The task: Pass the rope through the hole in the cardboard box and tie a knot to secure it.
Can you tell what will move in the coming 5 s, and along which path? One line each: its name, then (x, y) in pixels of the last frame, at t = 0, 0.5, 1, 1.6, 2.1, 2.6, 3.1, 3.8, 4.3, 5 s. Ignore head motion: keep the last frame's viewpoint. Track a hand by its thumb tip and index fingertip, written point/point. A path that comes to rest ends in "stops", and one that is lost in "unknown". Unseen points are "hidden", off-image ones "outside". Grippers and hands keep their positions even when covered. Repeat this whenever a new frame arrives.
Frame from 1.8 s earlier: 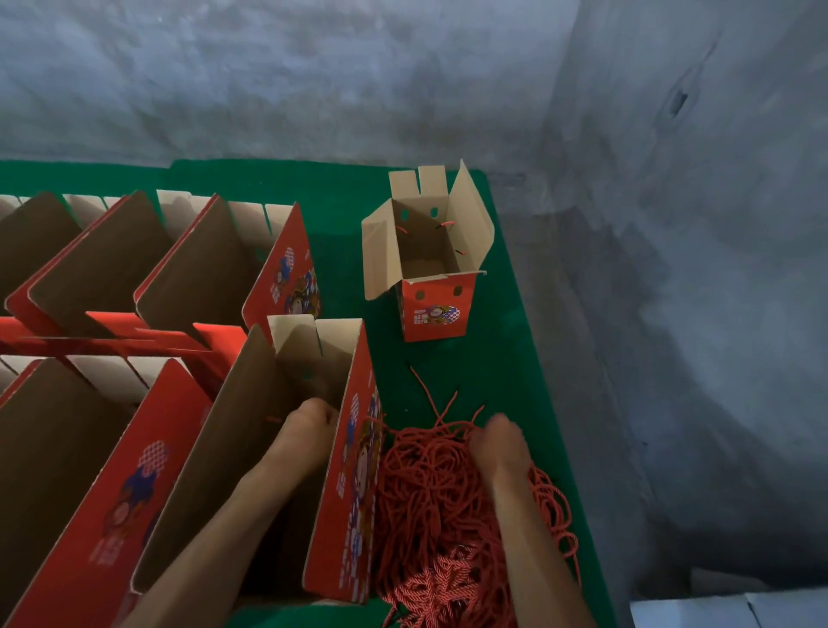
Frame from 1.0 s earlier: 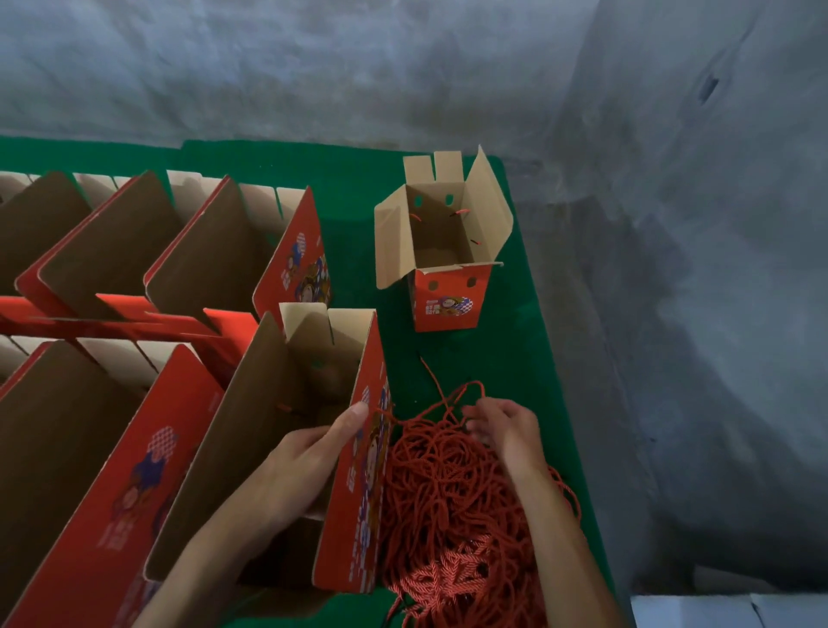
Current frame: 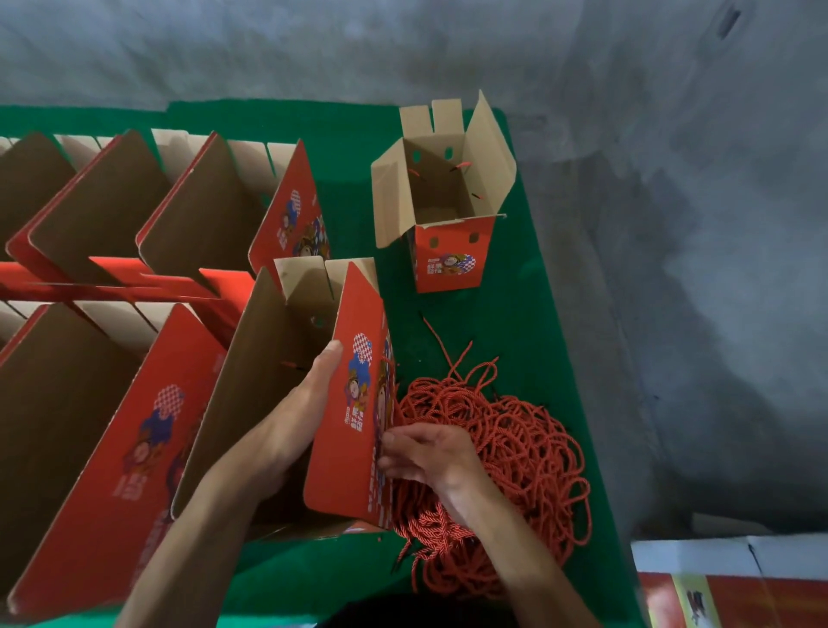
red printed cardboard box: (304, 401) (307, 398) (308, 401) (335, 377) (406, 302) (425, 298) (464, 249) (454, 207) stops
red printed cardboard box: (101, 443) (101, 443) (101, 443) (101, 443) (101, 443) (101, 443) (101, 443) (101, 443) (101, 443) (157, 469)
short red rope: (393, 417) (391, 408) (389, 408) (404, 387) hidden hidden hidden hidden hidden hidden
left hand: (339, 346)/(358, 376) (339, 345)/(377, 413) (382, 450)/(378, 439) (394, 350)/(418, 373) (510, 283)/(495, 293) (487, 268)/(488, 296) (519, 234)/(515, 249) (392, 272)/(391, 243) (199, 337)/(177, 298) (321, 337)/(319, 336)
right hand: (383, 442)/(382, 439) (384, 431)/(381, 443) (381, 424)/(380, 439) (404, 397)/(382, 401) (464, 322)/(442, 307) (465, 347)/(478, 300) (475, 303)/(504, 274) (430, 284)/(442, 262) (304, 351)/(300, 321) (356, 374)/(349, 352)

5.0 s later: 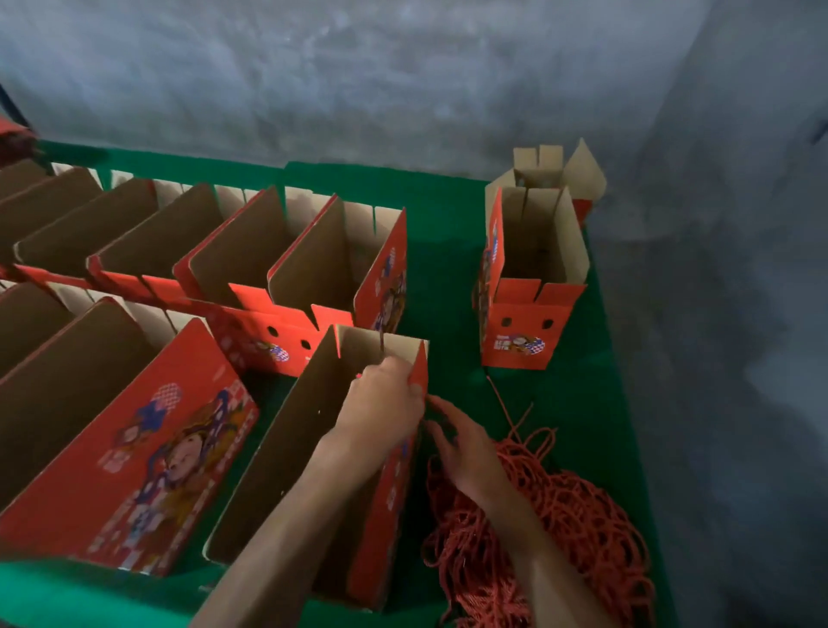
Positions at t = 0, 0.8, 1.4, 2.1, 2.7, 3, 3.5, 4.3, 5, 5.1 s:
red printed cardboard box: (326, 466) (332, 481) (331, 485) (331, 485) (335, 486) (339, 487) (337, 485) (343, 484) (341, 461) (340, 463)
short red rope: hidden hidden hidden (481, 477) (444, 480) (441, 478) (440, 473) (489, 402) (450, 438) (451, 437)
left hand: (411, 380)/(407, 379) (417, 416)/(415, 423) (410, 422)/(408, 435) (410, 420)/(404, 434) (404, 418)/(394, 423) (424, 391)/(419, 419) (417, 451)/(416, 457) (455, 436)/(449, 423) (415, 425)/(421, 419) (411, 447)/(416, 438)
right hand: (427, 421)/(422, 398) (479, 420)/(471, 428) (503, 475)/(529, 505) (472, 463)/(477, 470) (429, 462)/(425, 464) (430, 454)/(428, 461) (426, 445)/(419, 444) (507, 394)/(494, 387) (455, 491)/(447, 475) (451, 485)/(448, 473)

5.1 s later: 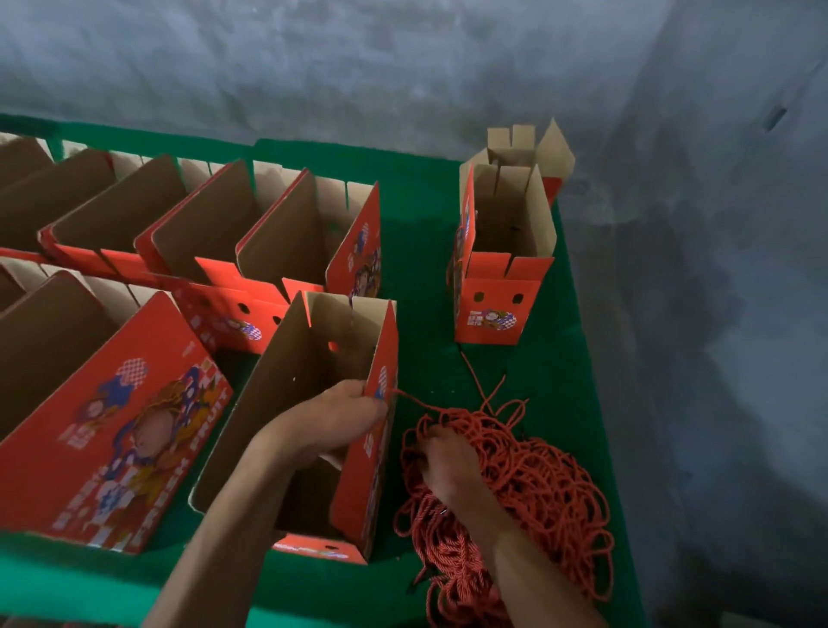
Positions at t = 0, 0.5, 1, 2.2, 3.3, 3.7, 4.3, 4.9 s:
red printed cardboard box: (310, 427) (311, 419) (317, 420) (311, 431) (357, 410) (309, 430) (308, 434) (312, 437)
short red rope: (424, 409) (395, 432) (402, 426) (390, 434) hidden hidden hidden hidden
short red rope: hidden hidden hidden hidden (492, 398) (470, 423) (429, 436) (416, 437)
left hand: (382, 413)/(387, 406) (364, 406)/(368, 419) (388, 391)/(391, 420) (252, 377)/(293, 354) (387, 359)/(383, 346) (393, 386)/(387, 366) (386, 375)/(391, 403) (384, 336)/(400, 393)
right hand: (425, 454)/(421, 443) (387, 456)/(382, 452) (382, 463)/(384, 466) (392, 431)/(399, 445) (508, 382)/(497, 395) (468, 404)/(457, 392) (414, 410)/(411, 406) (405, 404)/(395, 414)

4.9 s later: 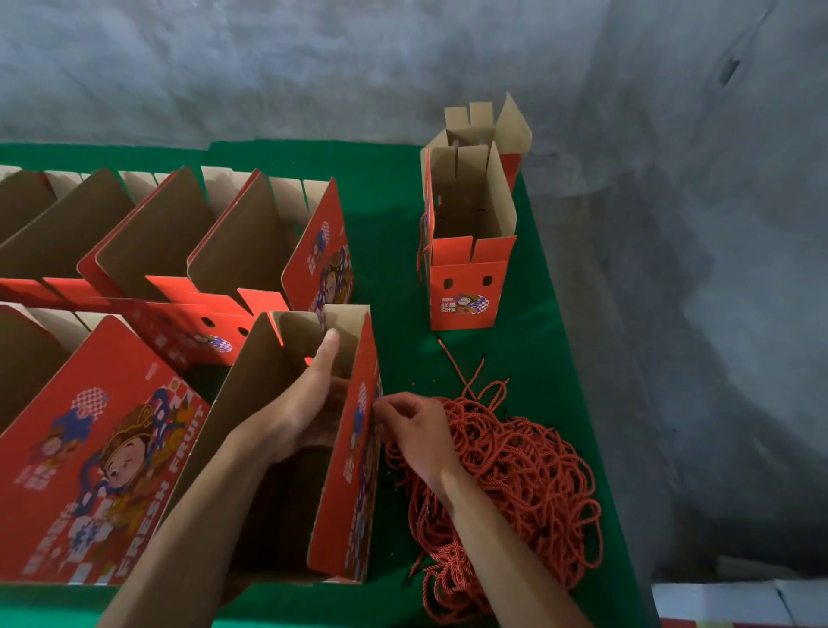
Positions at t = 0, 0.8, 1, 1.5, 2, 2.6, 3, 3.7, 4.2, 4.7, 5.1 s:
red printed cardboard box: (285, 447) (292, 441) (289, 441) (291, 431) (278, 416) (286, 410) (287, 410) (310, 402) (370, 364) (423, 331) (462, 307)
short red rope: (392, 434) (417, 378) (412, 409) (398, 421) (370, 424) (376, 398) (373, 403) (388, 382) (388, 382) (388, 382) hidden
left hand: (346, 336)/(372, 392) (333, 363)/(351, 389) (366, 384)/(380, 395) (362, 416)/(364, 432) (342, 392)/(350, 415) (332, 356)/(361, 399) (360, 447)/(350, 445) (382, 397)/(400, 373) unknown
right hand: (378, 401)/(370, 413) (434, 372)/(427, 372) (442, 401)/(459, 382) (382, 493)/(391, 502) (376, 453)/(372, 457) (370, 436)/(363, 454) (366, 438)/(356, 452) (382, 429)/(377, 402) unknown

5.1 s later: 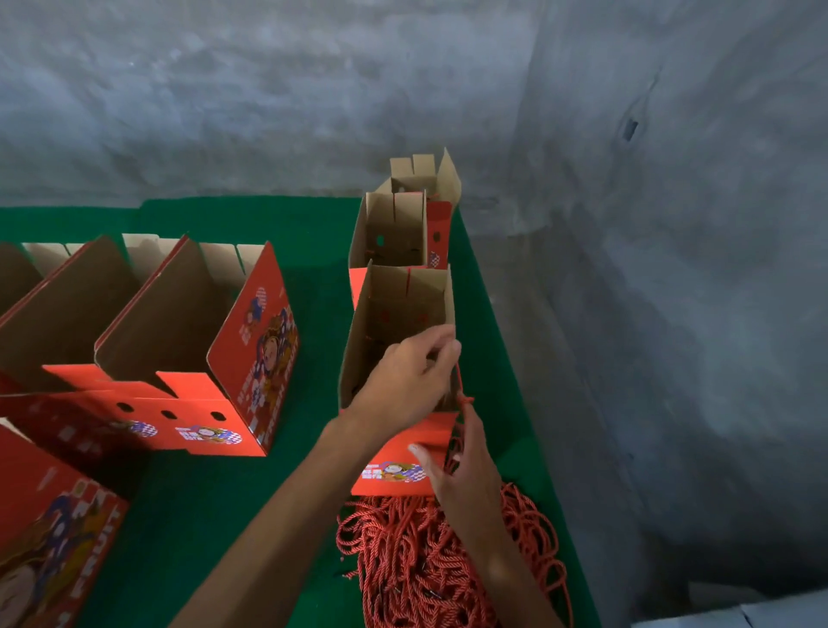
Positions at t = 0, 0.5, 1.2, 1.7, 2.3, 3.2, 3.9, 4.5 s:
red printed cardboard box: (401, 378) (415, 347) (418, 317) stops
red printed cardboard box: (204, 344) (204, 344) (216, 370) (236, 428) (236, 430) (243, 455) (217, 449) (239, 448)
short red rope: hidden hidden hidden (355, 498) (344, 465) (345, 483) (345, 464) (345, 457)
left hand: (455, 343)/(460, 349) (285, 336)/(275, 312) (277, 359)/(273, 346) (319, 431)/(303, 397) (315, 388)/(325, 393) (301, 428)/(315, 437) (319, 416)/(339, 419) (328, 403)/(329, 413)
right hand: (410, 447)/(458, 395) (400, 414)/(393, 429) (386, 426)/(396, 388) (344, 499)/(359, 482) (349, 434)/(344, 436) (334, 438)/(335, 440) (349, 399)/(339, 416) (341, 397)/(333, 417)

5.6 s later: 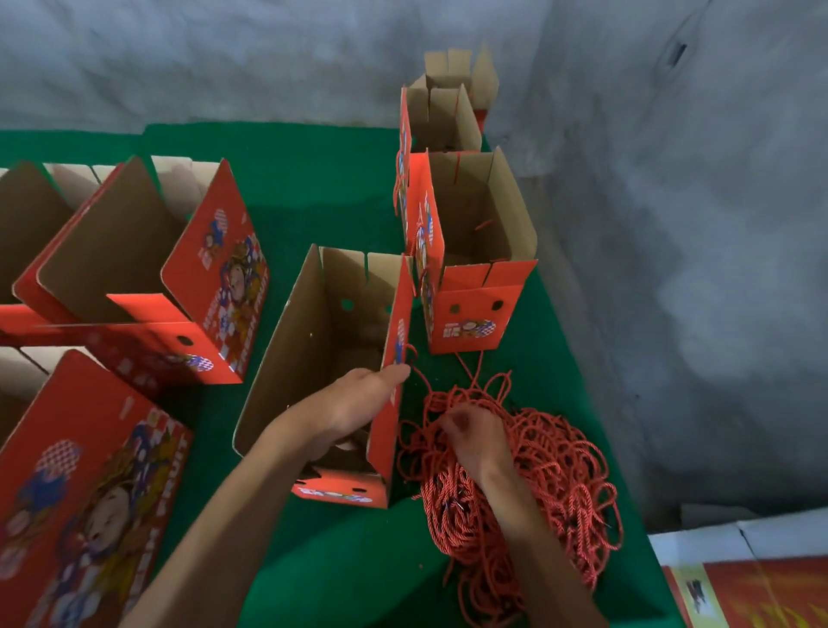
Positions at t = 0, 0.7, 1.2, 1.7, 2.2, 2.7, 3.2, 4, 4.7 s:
red printed cardboard box: (334, 375) (303, 375) (311, 377) (310, 377) (315, 376) (312, 380) (313, 383) (331, 363) (287, 457)
short red rope: (430, 388) (422, 377) (392, 390) (400, 385) (400, 381) (395, 390) (403, 402) hidden hidden
short red rope: hidden hidden hidden hidden hidden hidden (447, 399) (484, 375) (412, 418)
left hand: (410, 362)/(398, 388) (371, 372)/(374, 395) (372, 371)/(373, 386) (368, 374)/(369, 387) (371, 354)/(381, 389) (374, 430)/(366, 410) (267, 368)/(319, 331) (308, 364)/(314, 356) (364, 380)/(352, 367)
right hand: (447, 415)/(443, 418) (433, 388)/(423, 404) (404, 436)/(398, 435) (395, 428)/(390, 425) (391, 420)/(387, 426) (390, 413)/(384, 439) (453, 400)/(452, 401) (494, 365)/(492, 359) (395, 403)/(387, 418)

